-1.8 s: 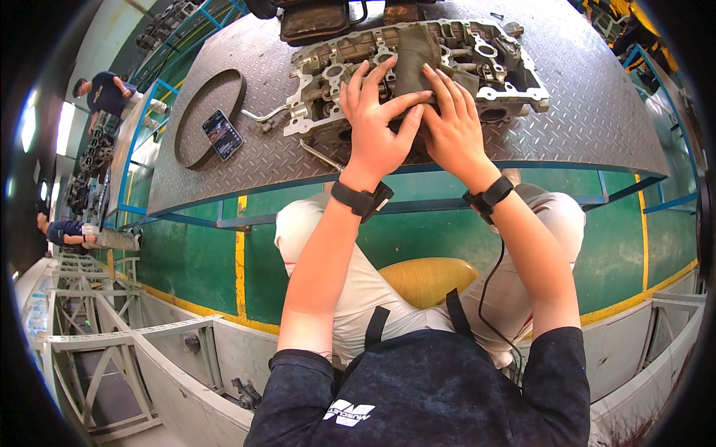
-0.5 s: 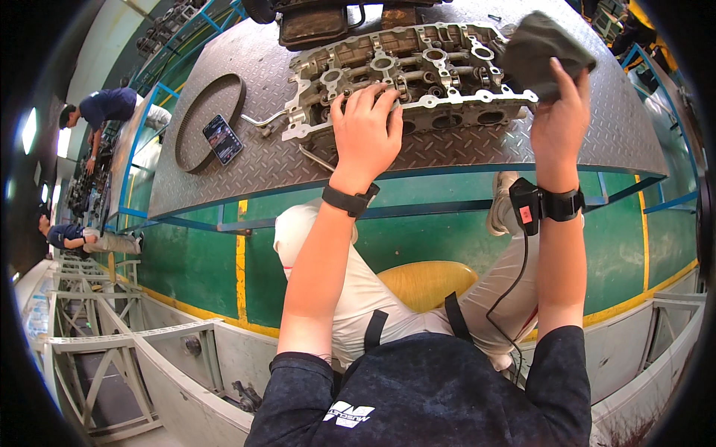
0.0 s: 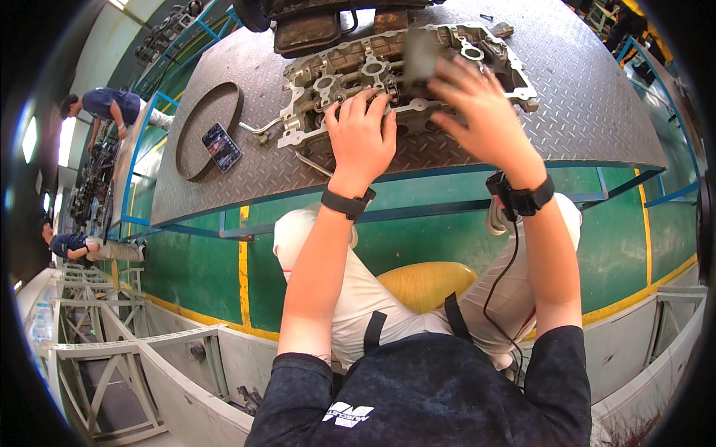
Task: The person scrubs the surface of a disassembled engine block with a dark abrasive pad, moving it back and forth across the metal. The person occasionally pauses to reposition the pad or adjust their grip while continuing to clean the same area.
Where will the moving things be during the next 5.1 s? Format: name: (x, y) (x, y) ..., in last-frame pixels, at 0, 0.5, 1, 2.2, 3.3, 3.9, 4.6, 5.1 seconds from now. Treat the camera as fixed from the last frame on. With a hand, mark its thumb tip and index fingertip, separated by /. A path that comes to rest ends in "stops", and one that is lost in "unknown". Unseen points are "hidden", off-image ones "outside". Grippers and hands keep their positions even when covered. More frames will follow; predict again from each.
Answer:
dark abrasive pad: (425, 58) (418, 68) (418, 60) (465, 55) (456, 75) stops
right hand: (441, 110)/(444, 86) (426, 112)/(431, 92) (422, 93)/(437, 66) (473, 72)/(477, 58) (448, 100)/(448, 78) (448, 100)/(448, 78) unknown

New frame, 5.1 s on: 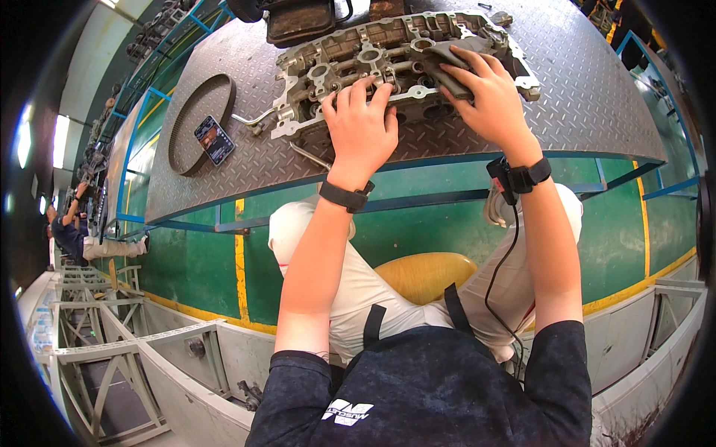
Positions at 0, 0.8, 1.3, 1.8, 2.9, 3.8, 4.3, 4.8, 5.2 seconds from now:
left hand: (389, 108)/(388, 86) (389, 108)/(390, 89) (390, 109)/(391, 89) (390, 109)/(391, 89) (390, 108)/(391, 88) (391, 109)/(390, 88) (393, 107)/(391, 87) (372, 88)/(362, 75) (371, 85)/(359, 73)

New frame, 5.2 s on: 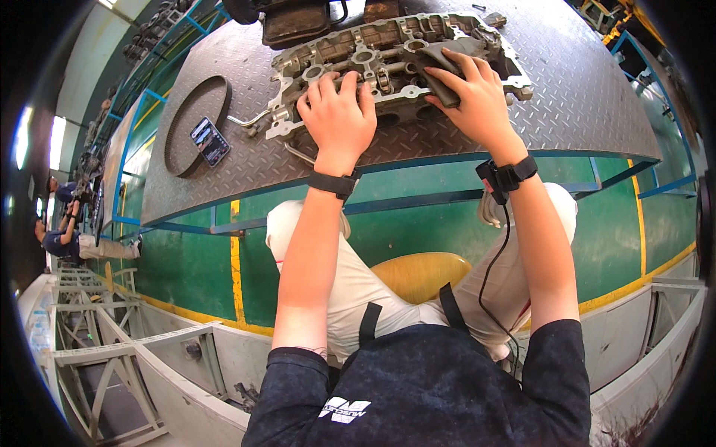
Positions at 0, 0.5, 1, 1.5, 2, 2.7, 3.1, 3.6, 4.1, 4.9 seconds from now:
dark abrasive pad: (441, 66) (443, 69) (480, 61) (540, 53) (442, 66) stops
left hand: (364, 86)/(353, 74) (365, 95)/(359, 84) (375, 94)/(367, 88) (382, 95)/(369, 86) (382, 94)/(370, 91) (384, 95)/(366, 82) (381, 94)/(364, 79) (379, 97)/(366, 86) (379, 96)/(362, 83) (373, 88)/(359, 81)
right hand: (431, 96)/(429, 66) (436, 97)/(435, 68) (505, 46)/(493, 51) (557, 57)/(545, 44) (445, 101)/(438, 68) stops

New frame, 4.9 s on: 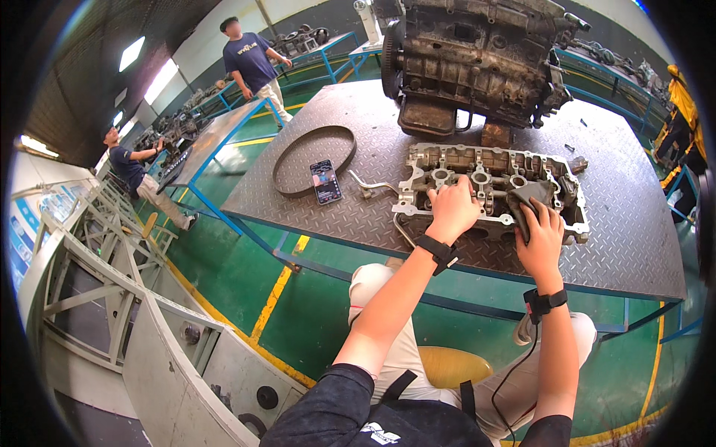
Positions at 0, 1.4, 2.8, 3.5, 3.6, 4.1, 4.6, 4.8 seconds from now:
left hand: (475, 202)/(467, 193) (471, 198)/(468, 185) (471, 200)/(470, 186) (473, 195)/(471, 187) (473, 197)/(471, 187) (468, 194)/(467, 186) (451, 193)/(454, 182) (451, 191)/(453, 182)
right hand: (522, 230)/(525, 204) (520, 231)/(524, 205) (519, 230)/(524, 204) (520, 230)/(524, 204) (520, 230)/(524, 204) (517, 232)/(520, 207) (502, 229)/(509, 203) (500, 229)/(509, 203)

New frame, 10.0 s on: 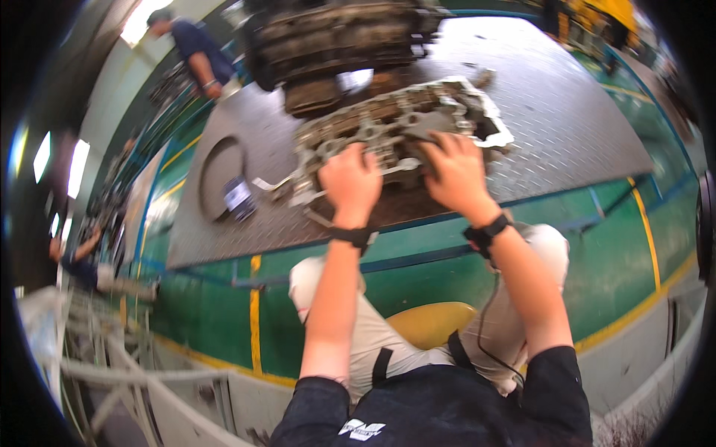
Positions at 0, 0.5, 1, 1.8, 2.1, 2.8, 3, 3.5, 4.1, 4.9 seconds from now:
dark abrasive pad: (428, 134) (430, 134) (430, 134) (511, 78) (409, 132) (430, 123) (452, 120) (497, 90) (521, 95) (405, 144)
left hand: (368, 156)/(360, 150) (374, 154)/(366, 147) (377, 163)/(366, 151) (384, 168)/(376, 164) stops
right hand: (427, 168)/(418, 145) (432, 166)/(426, 139) (426, 167)/(424, 140) (502, 107)/(508, 80) (421, 179)/(415, 145) (446, 129)/(440, 122) (495, 109)/(475, 110) (538, 102)/(513, 87) (535, 108)/(527, 87) (421, 181)/(413, 146)

